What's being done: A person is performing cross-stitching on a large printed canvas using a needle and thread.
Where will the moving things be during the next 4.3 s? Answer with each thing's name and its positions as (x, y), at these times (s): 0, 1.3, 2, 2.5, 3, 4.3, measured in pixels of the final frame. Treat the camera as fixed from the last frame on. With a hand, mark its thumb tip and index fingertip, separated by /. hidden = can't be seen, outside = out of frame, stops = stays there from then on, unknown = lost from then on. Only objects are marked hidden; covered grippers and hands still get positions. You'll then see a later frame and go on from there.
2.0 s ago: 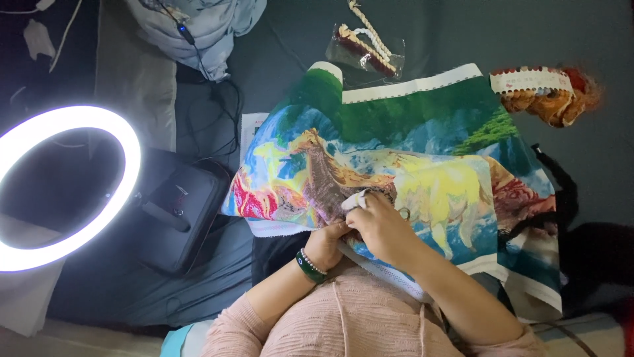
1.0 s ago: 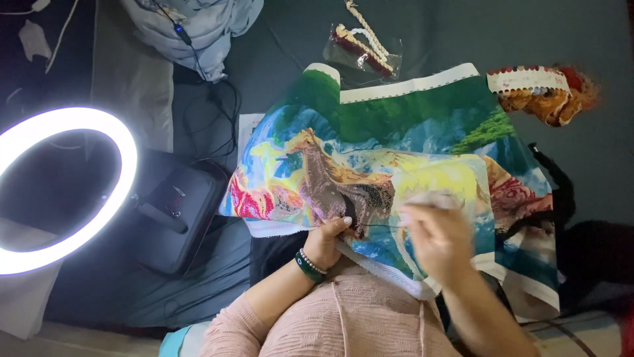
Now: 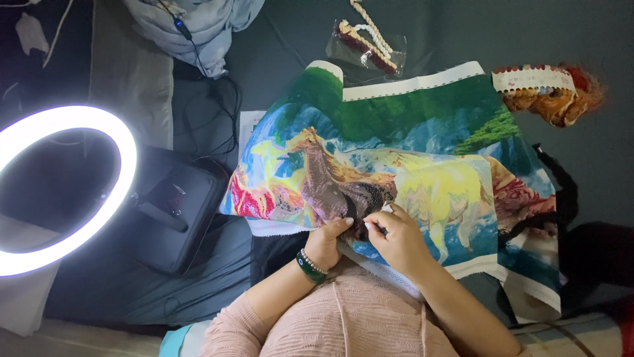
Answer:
needle with dark thread: (363, 220) (348, 219) (511, 243) (364, 220) stops
left hand: (359, 223)/(349, 215) (360, 224)/(353, 206) (353, 223)/(353, 231) (364, 223)/(354, 223) (360, 225)/(349, 223) (355, 231)/(348, 222)
right hand: (371, 223)/(367, 223) (359, 220)/(354, 221) (590, 293)/(561, 274) (370, 222)/(366, 218) (372, 224)/(367, 226) (366, 219)/(363, 216)

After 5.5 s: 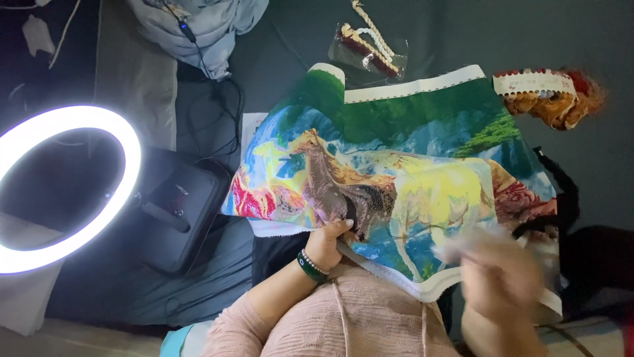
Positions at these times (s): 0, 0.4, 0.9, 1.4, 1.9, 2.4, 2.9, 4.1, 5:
needle with dark thread: (441, 243) (361, 217) (362, 219) (361, 219) (362, 219) (361, 218) (402, 212) (421, 212) (413, 211)
left hand: (351, 221)/(346, 227) (362, 217)/(350, 217) (363, 225)/(350, 214) (360, 221)/(350, 209) (355, 227)/(348, 216) (357, 228)/(352, 217) (354, 230)/(349, 224) (302, 254)/(300, 231) (316, 218)/(310, 193)
right hand: (480, 257)/(451, 255) (370, 222)/(364, 219) (373, 222)/(364, 222) (369, 221)/(363, 219) (367, 218)/(362, 219) (368, 219)/(364, 214) (408, 205)/(402, 207) (450, 197)/(448, 196) (438, 194)/(437, 199)

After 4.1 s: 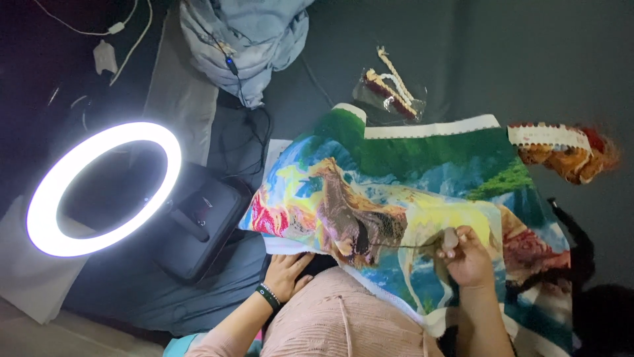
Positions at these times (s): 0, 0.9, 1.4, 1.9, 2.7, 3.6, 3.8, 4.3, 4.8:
printed horse cross-stitch canvas: (406, 214) (414, 207) (409, 186) (405, 186) (388, 182) (385, 188) stops
needle with dark thread: (432, 248) (424, 245) (426, 225) (428, 215) stops
left hand: (313, 276)/(313, 253) (329, 243)/(327, 218) (333, 246)/(326, 217) (343, 184)/(346, 179) (293, 221)/(284, 226) (352, 201)/(332, 160) (346, 191)/(333, 161) (351, 202)/(337, 166) (345, 178)/(329, 144)
right hand: (462, 236)/(460, 235) (450, 232)/(449, 236) (455, 214)/(455, 218) (455, 204)/(456, 207) (441, 207)/(441, 205) (440, 206)/(439, 203) stops

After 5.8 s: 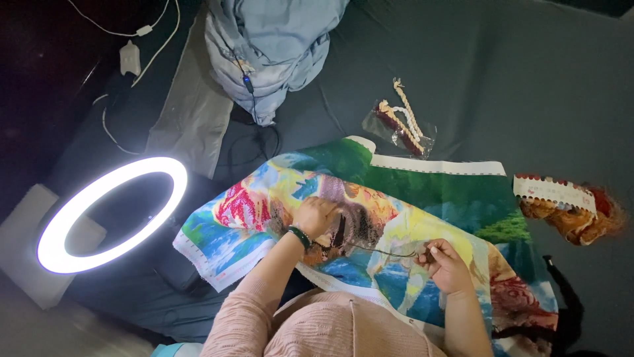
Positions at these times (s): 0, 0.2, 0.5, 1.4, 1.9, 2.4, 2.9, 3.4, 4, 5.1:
printed horse cross-stitch canvas: (374, 233) (374, 233) (374, 233) (374, 232) (373, 232) (373, 231) (375, 233) (379, 229) (389, 230) (388, 230)
needle with dark thread: (415, 255) (414, 255) (414, 255) (413, 256) (412, 255) (412, 255) (405, 257) (355, 263) (355, 274) (492, 299)
left hand: (342, 211)/(334, 209) (340, 207)/(329, 217) (333, 196)/(326, 205) (347, 209)/(336, 178) (344, 208)/(334, 180) (331, 220)/(333, 196) (295, 281)/(279, 277) (347, 230)/(334, 237) (351, 247)/(340, 251) (358, 240)/(348, 228)
right hand: (429, 245)/(428, 244) (430, 248)/(429, 246) (430, 248)/(429, 246) (430, 248)/(428, 247) (430, 248)/(428, 246) (429, 248)/(428, 246) (419, 246)/(417, 244) (359, 262)/(360, 264) (360, 276)/(357, 279) (526, 314)/(528, 314)

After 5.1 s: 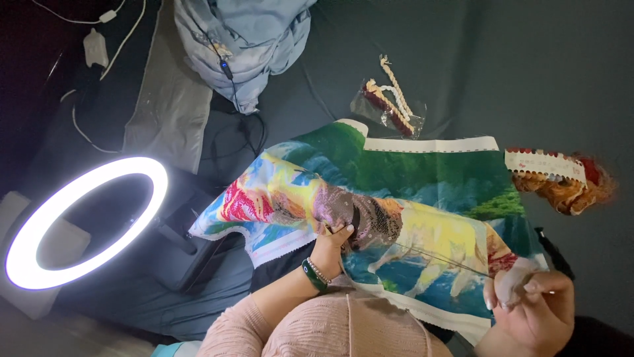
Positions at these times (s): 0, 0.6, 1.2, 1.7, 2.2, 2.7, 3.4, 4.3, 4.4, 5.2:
needle with dark thread: (490, 278) (370, 232) (367, 237) (365, 237) (367, 237) (365, 227) (483, 239) (367, 239) stops
left hand: (352, 225)/(341, 213) (357, 229)/(351, 214) (356, 232)/(342, 217) (357, 232)/(339, 219) (370, 236)/(350, 211) (364, 238)/(354, 215) (354, 230)/(331, 221) (355, 232)/(329, 222) (358, 232)/(348, 217) (357, 233)/(346, 219)
right hand: (525, 291)/(527, 291) (380, 242)/(376, 231) (373, 243)/(369, 238) (372, 242)/(369, 236) (373, 236)/(370, 235) (372, 233)/(370, 228) (536, 272)/(534, 261) (375, 248)/(371, 237) stops

